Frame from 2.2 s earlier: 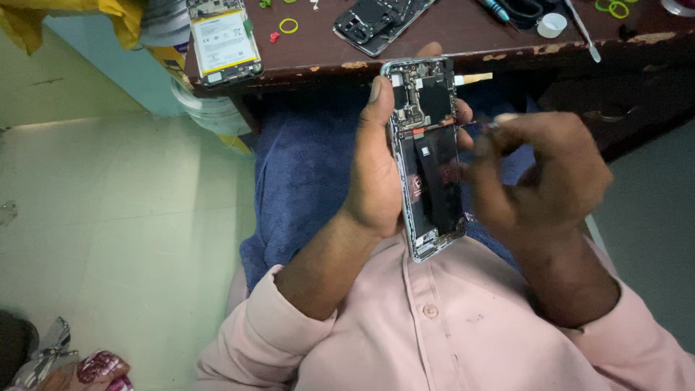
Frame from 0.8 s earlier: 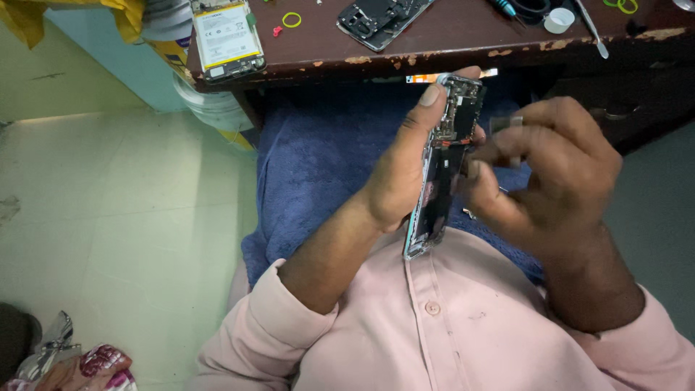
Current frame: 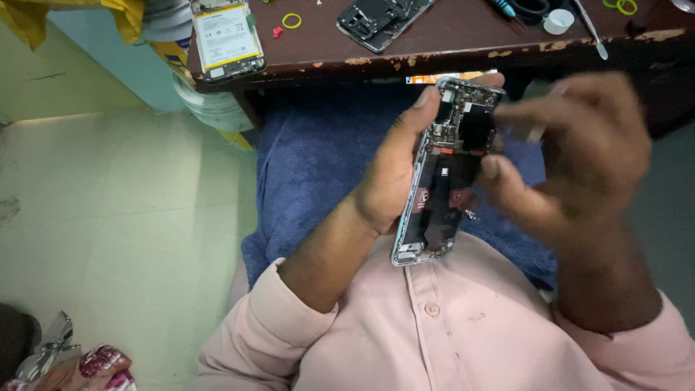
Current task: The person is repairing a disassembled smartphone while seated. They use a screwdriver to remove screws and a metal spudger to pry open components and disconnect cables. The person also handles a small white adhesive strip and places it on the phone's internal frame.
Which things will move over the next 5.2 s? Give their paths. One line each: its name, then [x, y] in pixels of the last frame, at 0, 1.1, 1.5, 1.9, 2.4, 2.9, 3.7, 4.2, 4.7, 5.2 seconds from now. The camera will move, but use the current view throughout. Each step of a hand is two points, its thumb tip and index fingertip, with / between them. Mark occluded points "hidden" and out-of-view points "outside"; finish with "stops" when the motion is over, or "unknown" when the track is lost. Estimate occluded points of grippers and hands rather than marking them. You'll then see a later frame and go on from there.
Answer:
opened smartphone frame with black battery: [446, 171] [448, 165] [452, 160] [449, 170] [447, 168] [441, 168] [436, 166] [434, 167] [425, 161] [439, 170]
phone motherboard: [467, 121] [465, 114] [471, 109] [462, 118] [456, 114] [457, 114] [457, 112] [453, 112] [441, 110] [457, 117]
thin metal pry blade: [536, 111] [542, 94] [555, 87] [541, 94] [535, 87] [480, 132] [471, 134] [462, 125] [438, 139] [527, 89]
left hand: [420, 90]/[488, 92] [401, 87]/[476, 88] [414, 87]/[479, 85] [427, 183]/[467, 70] [478, 209]/[461, 65] [480, 219]/[458, 71] [488, 232]/[461, 71] [487, 224]/[457, 70] [476, 216]/[447, 66] [402, 102]/[472, 77]
right hand: [476, 159]/[506, 111] [480, 145]/[526, 96] [488, 147]/[538, 102] [481, 149]/[521, 105] [476, 150]/[519, 96] [444, 170]/[453, 145] [442, 177]/[455, 153] [441, 173]/[451, 144] [428, 188]/[435, 163] [460, 153]/[496, 105]

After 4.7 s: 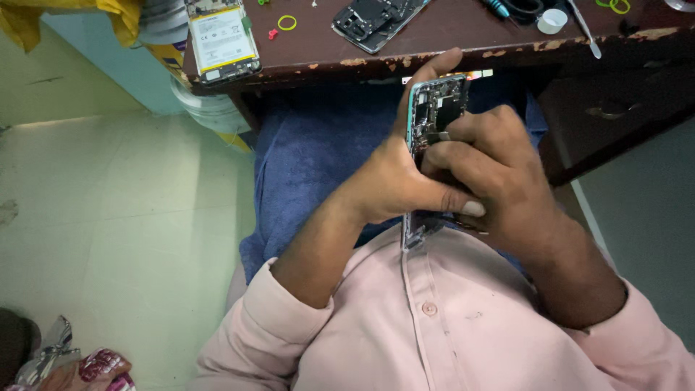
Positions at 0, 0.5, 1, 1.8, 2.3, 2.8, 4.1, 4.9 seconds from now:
opened smartphone frame with black battery: [426, 160] [440, 168] [439, 169] [431, 163] [428, 167] [424, 186] [413, 191] [415, 192]
phone motherboard: [441, 109] [457, 115] [459, 116] [446, 114] [453, 119] [433, 138] [416, 144] [415, 145]
thin metal pry blade: [439, 138] [527, 87] [514, 109] [506, 82] [502, 88] [466, 102] [445, 115] [444, 126]
left hand: [477, 214]/[448, 65] [403, 100]/[472, 75] [398, 91]/[481, 85] [397, 91]/[469, 81] [402, 92]/[470, 90] [396, 162]/[412, 114] [390, 177]/[394, 166] [393, 180]/[385, 165]
right hand: [428, 186]/[436, 161] [461, 151]/[496, 103] [463, 140]/[479, 118] [445, 156]/[480, 71] [452, 151]/[472, 95] [443, 170]/[445, 117] [424, 170]/[424, 127] [426, 169]/[431, 137]

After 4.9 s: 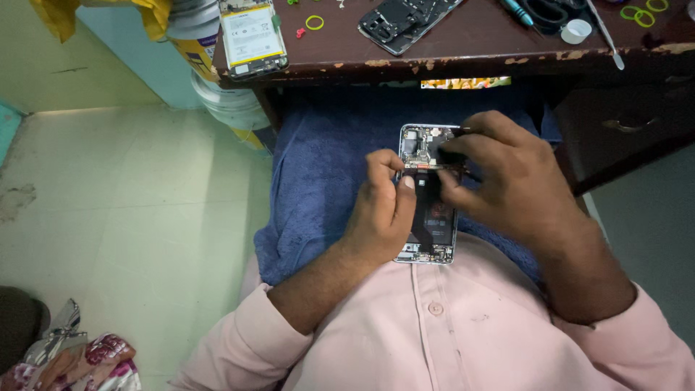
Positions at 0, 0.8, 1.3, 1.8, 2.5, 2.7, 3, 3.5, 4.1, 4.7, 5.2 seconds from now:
opened smartphone frame with black battery: [428, 194] [423, 194] [422, 192] [380, 176] [387, 175] [398, 156] [402, 97] [370, 80] [383, 90] [336, 75] [328, 85]
phone motherboard: [433, 148] [450, 124] [461, 7] [452, 7] [439, 7] stops
thin metal pry blade: [460, 131] [511, 104] hidden hidden hidden [497, 108] [522, 116] [484, 161] [471, 165] [511, 43] [484, 34]
left hand: [407, 182]/[400, 167] [401, 178]/[394, 146] [406, 177]/[421, 159] [332, 146]/[393, 139] [338, 146]/[408, 145] [340, 127]/[418, 129] [338, 79]/[422, 63] [297, 65]/[382, 42] [303, 72]/[399, 50] [276, 74]/[337, 49] [269, 72]/[347, 89]
right hand: [441, 172]/[448, 142] [470, 129]/[484, 115] [485, 24]/[490, 22] [433, 5]/outside [490, 41]/[483, 44] [516, 91]/[536, 83] [520, 125]/[563, 99] [493, 159]/[487, 148] [480, 165]/[480, 149] [507, 38]/[506, 37] [621, 15]/[635, 9]

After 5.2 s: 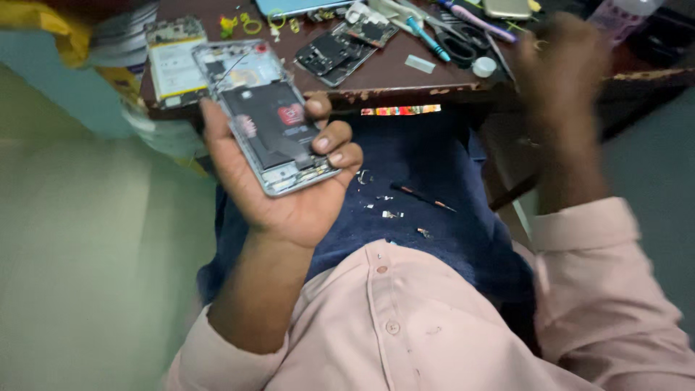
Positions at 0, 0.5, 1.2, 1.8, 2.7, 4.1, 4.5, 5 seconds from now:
opened smartphone frame with black battery: [266, 117] [263, 138] [313, 153] [312, 153] [287, 134] [285, 142] [279, 136] [288, 144]
left hand: [201, 105]/[285, 121] [211, 123]/[284, 120] [264, 136]/[352, 130] [266, 141]/[355, 129] [264, 143]/[344, 116] [271, 145]/[347, 142] [257, 145]/[329, 129] [261, 141]/[319, 118]
right hand: [527, 47]/[537, 42] [505, 70]/[514, 65] [409, 190]/[425, 180] [408, 186]/[424, 177] [398, 196]/[419, 191] [393, 192]/[410, 189] [392, 193]/[408, 188] [406, 182]/[417, 174]

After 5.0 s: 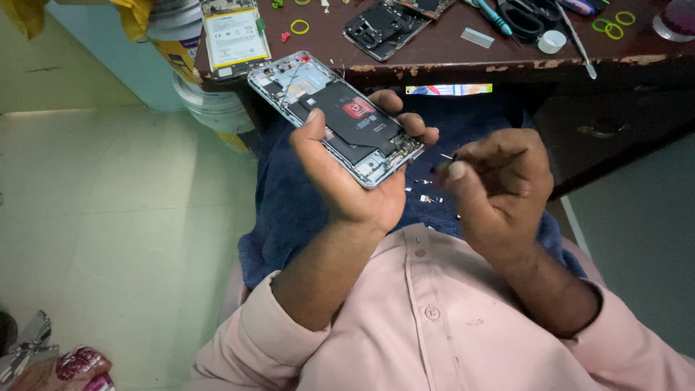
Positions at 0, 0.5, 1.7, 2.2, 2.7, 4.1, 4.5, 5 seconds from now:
opened smartphone frame with black battery: [335, 117] [350, 118] [329, 112] [289, 101] [297, 93] [376, 94] [364, 91] [362, 93]
black-handled SIM ejector pin: [455, 160] hidden hidden hidden hidden hidden [626, 23] [626, 23]
SIM card tray: [415, 156] [415, 176] [418, 169] [409, 10] hidden hidden hidden hidden
left hand: [308, 113]/[368, 92] [341, 110]/[390, 114] [309, 101]/[350, 97] [273, 101]/[332, 76] [275, 102]/[343, 72] [306, 87]/[407, 71] [295, 96]/[403, 72] [292, 99]/[402, 73]
right hand: [453, 164]/[467, 156] [418, 184]/[426, 172] [424, 176]/[432, 168] [420, 16]/[424, 8] [443, 17]/[436, 5] [644, 51]/[633, 40] [462, 168]/[466, 151] [459, 171]/[452, 151]

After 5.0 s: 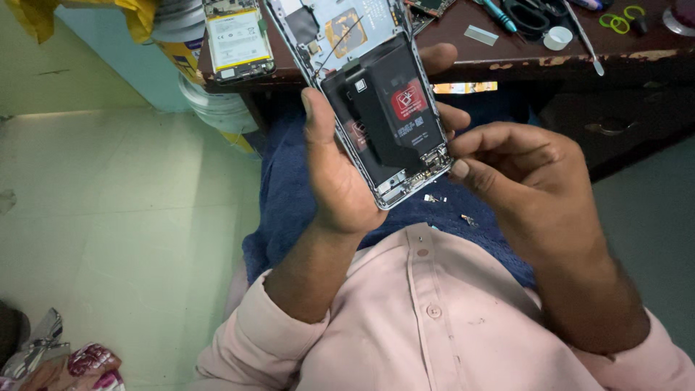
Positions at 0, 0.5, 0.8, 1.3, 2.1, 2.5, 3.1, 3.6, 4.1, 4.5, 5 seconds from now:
opened smartphone frame with black battery: [367, 87] [402, 98] [458, 119] [419, 97] [344, 82] [346, 79] [362, 77] [361, 80] [382, 79] [387, 81] [400, 81]
thin metal pry blade: [481, 35] [481, 35] [481, 35] [481, 35] [481, 35] [490, 70] [508, 138] [479, 157] [475, 156] [471, 163] [468, 169]
left hand: [295, 93]/[408, 66] [333, 90]/[440, 88] [385, 99]/[478, 124] [344, 75]/[463, 82] [288, 79]/[363, 49] [276, 76]/[372, 52] [277, 83]/[400, 60] [278, 82]/[406, 64] [299, 79]/[426, 73] [307, 72]/[427, 71] [324, 67]/[431, 68]
right hand: [465, 166]/[458, 147] [498, 147]/[502, 129] [553, 128]/[551, 91] [539, 131]/[547, 110] [540, 65]/[539, 29] [500, 71]/[507, 66] [514, 143]/[506, 131] [499, 156]/[483, 140] [493, 153]/[484, 144] [488, 161]/[479, 152] [484, 168]/[473, 159]

